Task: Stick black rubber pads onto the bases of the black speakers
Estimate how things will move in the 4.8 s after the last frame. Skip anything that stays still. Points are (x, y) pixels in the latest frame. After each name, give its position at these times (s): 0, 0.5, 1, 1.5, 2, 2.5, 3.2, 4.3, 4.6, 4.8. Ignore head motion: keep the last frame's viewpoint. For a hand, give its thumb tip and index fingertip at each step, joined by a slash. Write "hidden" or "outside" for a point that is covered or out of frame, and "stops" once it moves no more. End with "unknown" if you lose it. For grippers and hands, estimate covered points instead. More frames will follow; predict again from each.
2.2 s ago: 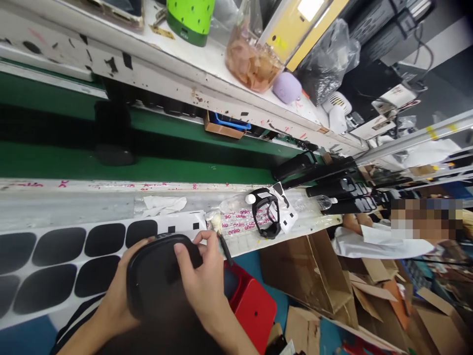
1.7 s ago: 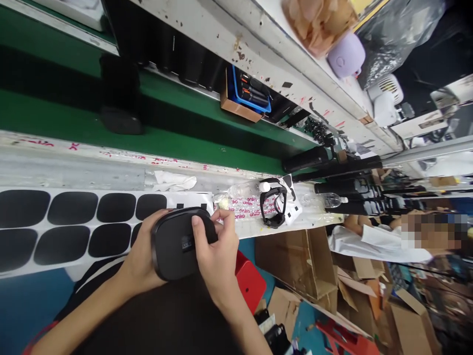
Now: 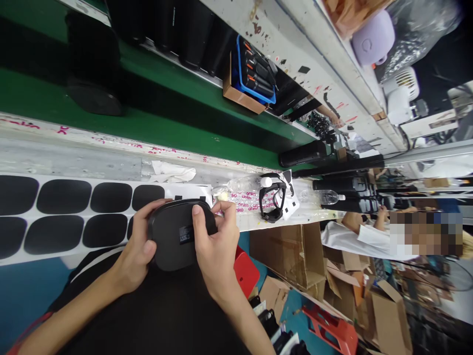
black speaker: (177, 233) (177, 233) (178, 233) (163, 231) (177, 235) stops
black rubber pad: (180, 237) (180, 237) (181, 238) (188, 245) (180, 240) (178, 237) stops
left hand: (154, 239)/(160, 203) (150, 238)/(158, 204) (162, 238)/(166, 202) (143, 227)/(161, 203) (143, 229)/(163, 205) (143, 231)/(162, 205) (145, 228)/(164, 204) (157, 225)/(167, 203) (156, 226)/(172, 201) (161, 228)/(170, 201)
right hand: (198, 207)/(210, 214) (197, 209)/(209, 216) (199, 210)/(210, 217) (221, 217)/(225, 228) (200, 212)/(210, 221) (197, 210)/(209, 219) (197, 208)/(208, 218) (196, 211)/(206, 221) stops

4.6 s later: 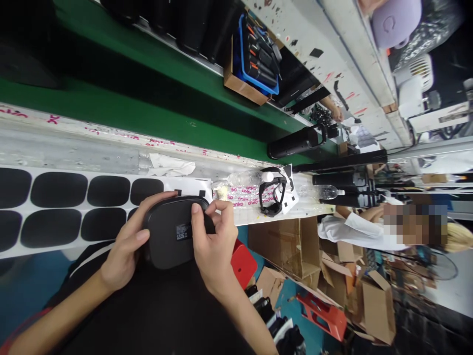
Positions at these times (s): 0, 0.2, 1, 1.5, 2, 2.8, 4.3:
black rubber pad: (177, 234) (177, 234) (175, 233) (176, 237) (183, 243) (172, 237) (170, 232)
left hand: (155, 222)/(171, 195) (160, 224)/(169, 195) (131, 209)/(167, 199) (141, 205)/(166, 196) (139, 204)/(164, 194) (130, 207)/(165, 199) (158, 221)/(164, 195)
right hand: (196, 207)/(205, 217) (197, 208)/(206, 217) (193, 211)/(204, 216) (196, 221)/(205, 225) (213, 226)/(216, 231) (186, 214)/(204, 218) (183, 216)/(197, 209)

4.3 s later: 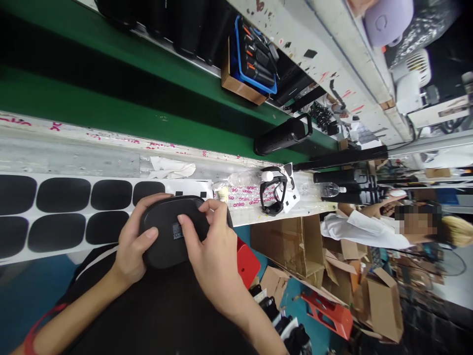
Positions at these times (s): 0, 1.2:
left hand: (160, 223)/(166, 198) (162, 205)/(171, 199)
right hand: (184, 218)/(198, 210) (201, 209)/(192, 187)

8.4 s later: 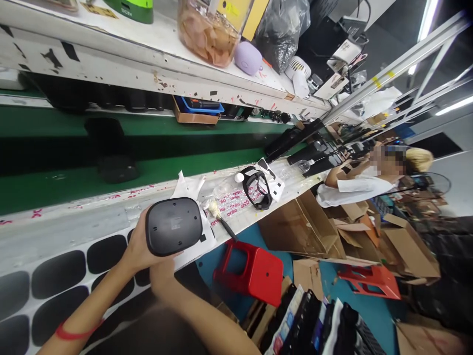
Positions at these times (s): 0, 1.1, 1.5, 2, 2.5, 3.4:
black speaker: (174, 227) (165, 260) (172, 259) (175, 257) stops
black rubber pad: (143, 277) (174, 268) (174, 263) (176, 259) (175, 256) (173, 256)
left hand: (178, 244)/(155, 204) (175, 283)/(138, 237) (166, 307)/(144, 241) (137, 280)/(155, 236) (140, 273)/(155, 235) (157, 262)/(152, 234)
right hand: (144, 269)/(148, 259) (180, 237)/(194, 232) (173, 236)/(189, 230) (178, 230)/(194, 228) (176, 229)/(194, 226) (175, 245)/(188, 224)

